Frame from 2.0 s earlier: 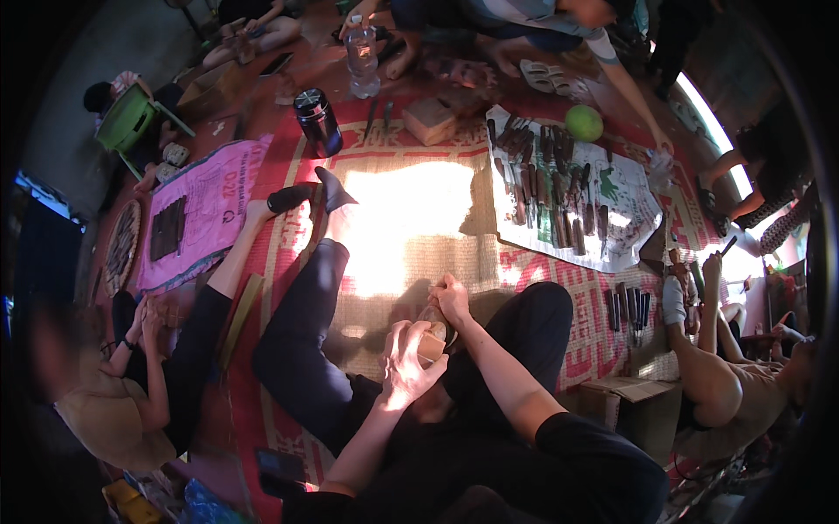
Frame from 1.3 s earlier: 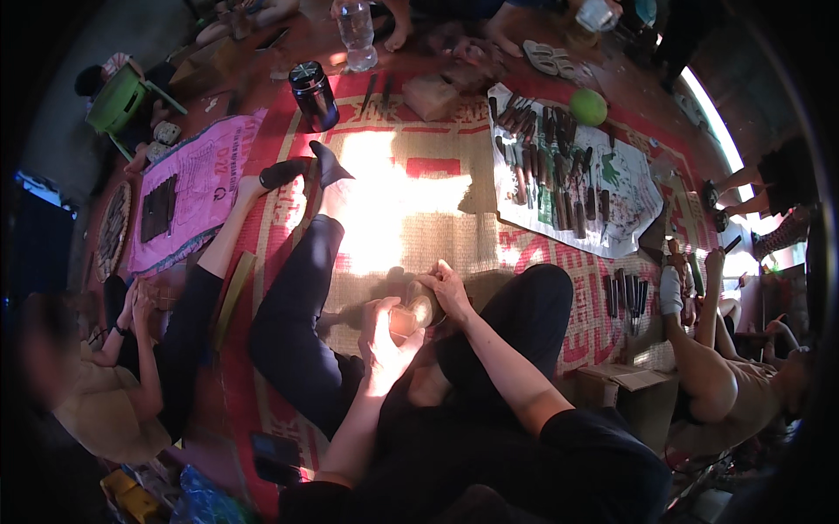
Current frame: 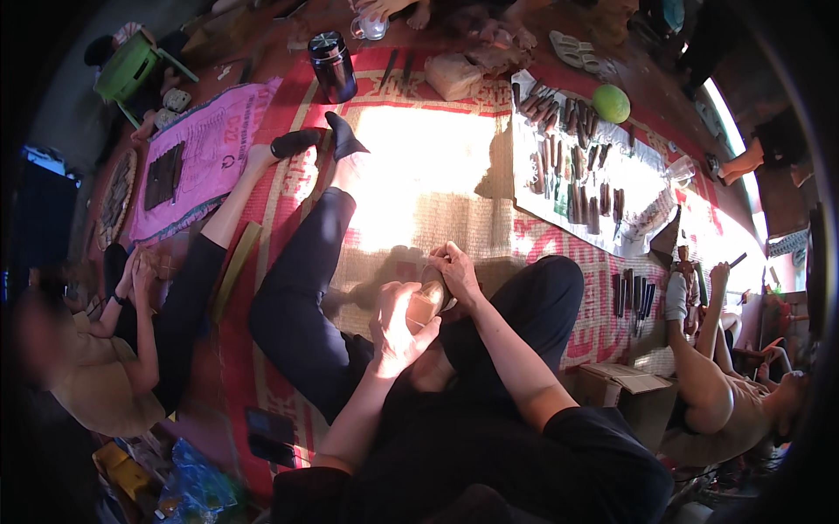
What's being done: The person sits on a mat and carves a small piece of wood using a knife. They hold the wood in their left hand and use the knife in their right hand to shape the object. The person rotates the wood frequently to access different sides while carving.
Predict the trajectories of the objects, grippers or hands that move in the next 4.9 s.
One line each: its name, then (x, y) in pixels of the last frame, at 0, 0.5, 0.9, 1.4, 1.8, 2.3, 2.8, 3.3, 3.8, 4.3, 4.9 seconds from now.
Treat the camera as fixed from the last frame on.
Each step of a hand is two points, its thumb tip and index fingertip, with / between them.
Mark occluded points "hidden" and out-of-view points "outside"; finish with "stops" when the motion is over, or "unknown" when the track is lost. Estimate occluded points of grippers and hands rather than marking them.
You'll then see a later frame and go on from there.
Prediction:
small carving knife: (434, 262) (438, 260) (433, 260) (436, 263) (432, 262) (435, 261) (436, 260) (447, 250) (468, 249) (430, 263) (438, 259)
left hand: (436, 319)/(420, 287) (441, 320)/(427, 287) (434, 316)/(418, 285) (440, 319)/(425, 287) (434, 317)/(415, 286) (435, 319)/(420, 287) (439, 320)/(425, 288) (439, 323)/(428, 290) (415, 325)/(397, 296) (409, 320)/(392, 291) (420, 320)/(400, 294)
right hand: (434, 256)/(439, 257) (433, 256)/(440, 257) (434, 255)/(439, 258) (437, 257)/(440, 259) (434, 256)/(438, 258) (436, 255)/(439, 256) (440, 249)/(444, 253) (446, 245)/(450, 247) (468, 248)/(470, 249) (435, 264)/(440, 266) (435, 259)/(442, 260)

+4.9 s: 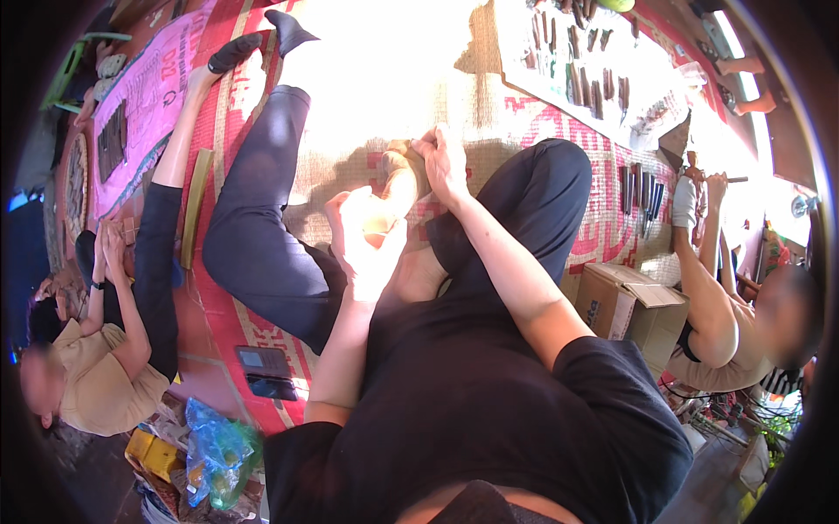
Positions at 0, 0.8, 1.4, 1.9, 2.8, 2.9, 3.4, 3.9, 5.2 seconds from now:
carved wooden piece: (396, 193) (399, 191) (401, 197) (406, 193) (407, 197) (409, 197) (417, 202) (412, 203) (419, 197)
small carving knife: (413, 145) (406, 139) (397, 150) (412, 140) (444, 139) (436, 139) (416, 149) (413, 153) (430, 138)
left hand: (396, 220)/(367, 192) (397, 217)/(368, 188) (408, 221)/(379, 189) (415, 225)/(389, 192) (415, 232)/(390, 200) (415, 232)/(389, 200) (430, 243)/(415, 210) (421, 240)/(402, 206) (433, 243)/(417, 209)
right hand: (410, 146)/(418, 147) (407, 137)/(412, 139) (403, 140)/(408, 139) (413, 135)/(419, 136) (442, 140)/(443, 137) (436, 142)/(435, 139) (413, 153)/(419, 149) (416, 154)/(419, 151) (426, 137)/(428, 140)

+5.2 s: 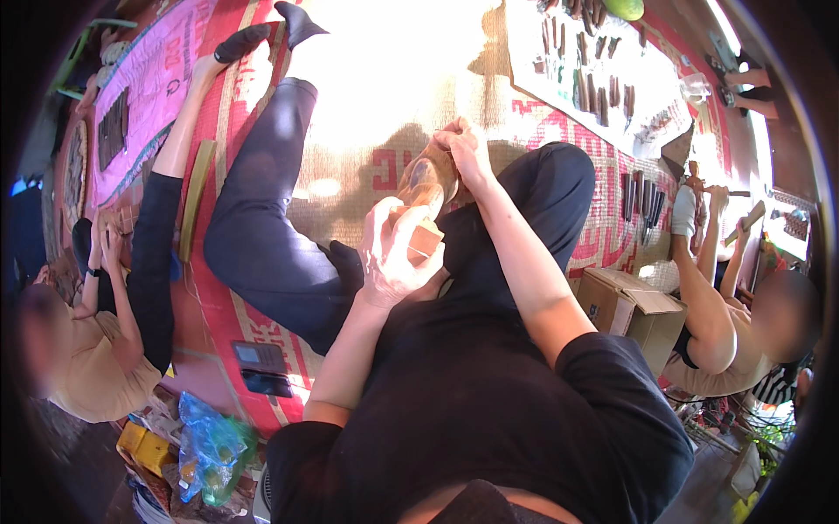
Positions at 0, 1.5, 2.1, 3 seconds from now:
small carving knife: (437, 138) (423, 151) (430, 142) (434, 139)

